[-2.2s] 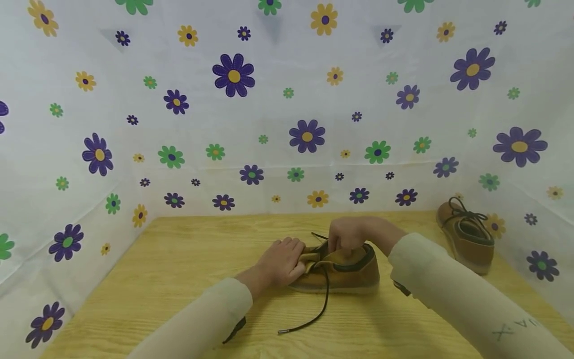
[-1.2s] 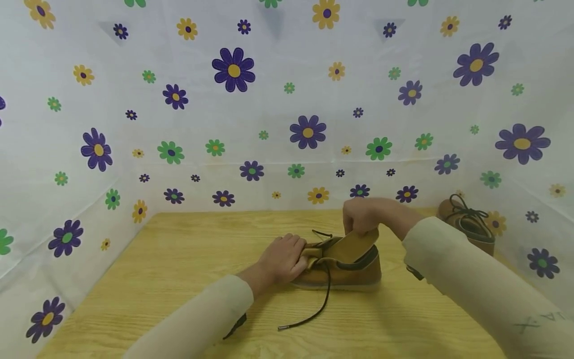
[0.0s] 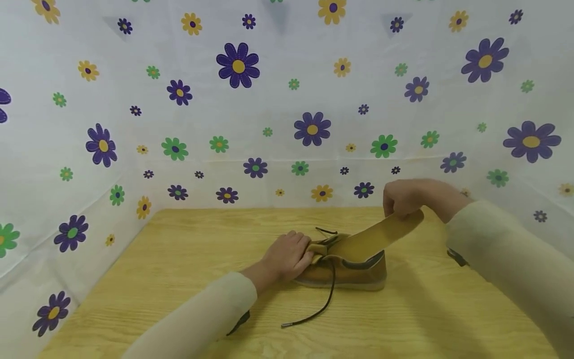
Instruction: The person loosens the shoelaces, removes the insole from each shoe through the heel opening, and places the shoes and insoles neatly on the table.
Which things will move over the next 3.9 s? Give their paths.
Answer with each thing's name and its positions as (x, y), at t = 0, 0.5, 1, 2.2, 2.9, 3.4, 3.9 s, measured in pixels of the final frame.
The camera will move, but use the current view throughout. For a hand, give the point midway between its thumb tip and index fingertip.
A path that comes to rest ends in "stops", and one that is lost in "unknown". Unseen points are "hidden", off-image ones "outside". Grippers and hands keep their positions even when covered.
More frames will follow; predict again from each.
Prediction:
tan insole: (373, 238) (387, 235) (412, 218) (329, 211) (293, 234) stops
left hand: (300, 244) (301, 243) (301, 240) (295, 242) (296, 243) (288, 241) (281, 240)
right hand: (382, 215) (400, 212) (425, 197) (345, 202) (320, 216) (326, 235) (339, 240)

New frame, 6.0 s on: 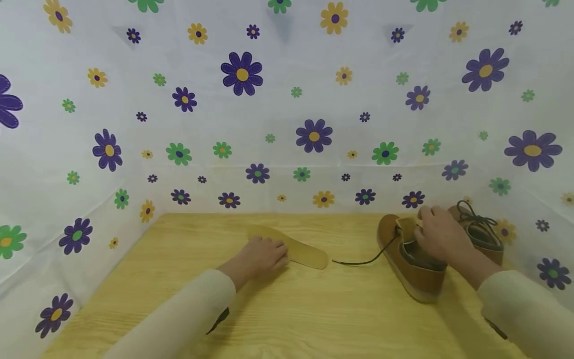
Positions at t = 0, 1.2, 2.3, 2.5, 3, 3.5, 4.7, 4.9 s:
brown leather shoe: (413, 258) (418, 257) (419, 256) (418, 256) (417, 255) (417, 254) (430, 242) (431, 243)
tan insole: (289, 248) (292, 242) (290, 242) (286, 241) (257, 244) (240, 244) (199, 246) (188, 246)
left hand: (279, 251) (297, 261) (288, 263) (284, 263) (249, 265) (236, 265) (197, 265) (188, 264)
right hand: (403, 227) (386, 246) (388, 250) (389, 250) (387, 248) (387, 247) (409, 238) (411, 237)

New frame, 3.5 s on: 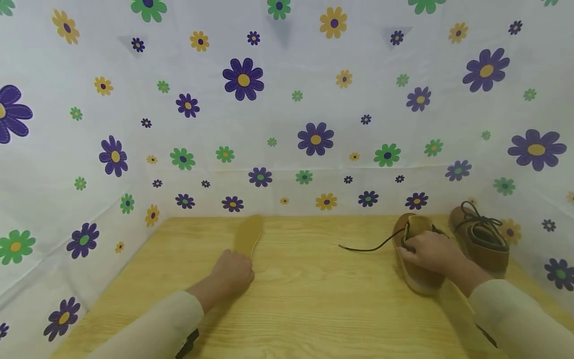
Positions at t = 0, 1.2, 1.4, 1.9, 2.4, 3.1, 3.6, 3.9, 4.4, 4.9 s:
brown leather shoe: (419, 254) (432, 243) (433, 243) (438, 243) stops
tan insole: (243, 247) (203, 249) (191, 249) (171, 249) (158, 249) stops
brown leather shoe: (481, 241) (481, 241) (481, 241) (481, 241) (482, 240) (482, 234) (471, 202) (438, 202) (393, 222) (368, 251)
dark shoelace: (478, 218) (478, 218) (478, 218) (478, 218) (478, 218) (486, 207) (476, 179) (442, 179) (392, 202) (365, 229)
left hand: (239, 268) (200, 268) (192, 267) (172, 266) (154, 265) (158, 258) (174, 254) (185, 252) (205, 248) (220, 246)
right hand: (390, 249) (412, 239) (414, 239) (438, 234) (460, 244) (464, 227) (456, 210) (428, 212) (385, 233) (362, 259)

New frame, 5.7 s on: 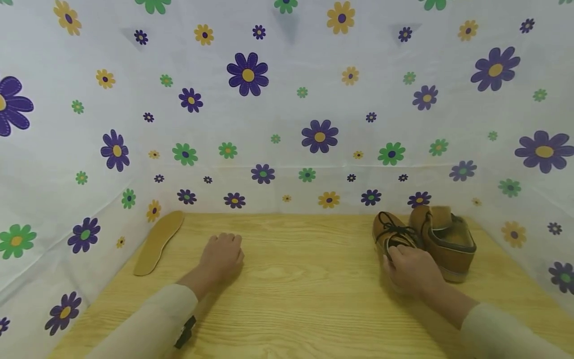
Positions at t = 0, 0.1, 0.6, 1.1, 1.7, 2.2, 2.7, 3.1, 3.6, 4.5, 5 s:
brown leather shoe: (399, 249) (397, 249) (361, 261) (349, 269) (342, 267) (328, 268) stops
dark shoelace: (396, 229) (395, 228) (359, 240) (345, 242) (340, 240) (327, 241) stops
left hand: (234, 243) (233, 244) (237, 245) (248, 246) (283, 246) (298, 246) (297, 249) (294, 247) (297, 247) (296, 248) (295, 251)
right hand: (376, 255) (377, 254) (346, 267) (356, 239) (348, 249) (337, 254) (337, 255) (342, 256) (346, 257) stops

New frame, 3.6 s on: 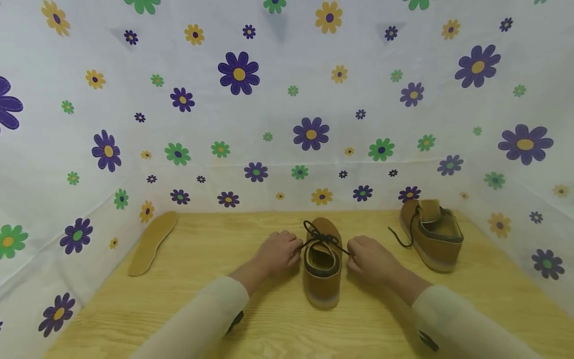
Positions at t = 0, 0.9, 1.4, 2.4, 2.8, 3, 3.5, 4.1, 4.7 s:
right hand: (340, 252) (339, 254) (338, 256) (338, 261) (328, 245) (325, 243) (328, 244) (330, 248) (333, 248)

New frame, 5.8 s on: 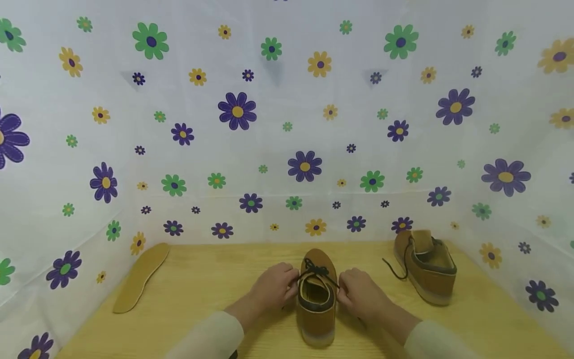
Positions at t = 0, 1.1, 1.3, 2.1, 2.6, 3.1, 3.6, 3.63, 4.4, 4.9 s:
right hand: (332, 284) (334, 288) (335, 289) (335, 294) (335, 295) (334, 293) (324, 274) (324, 275) (328, 281) (330, 282)

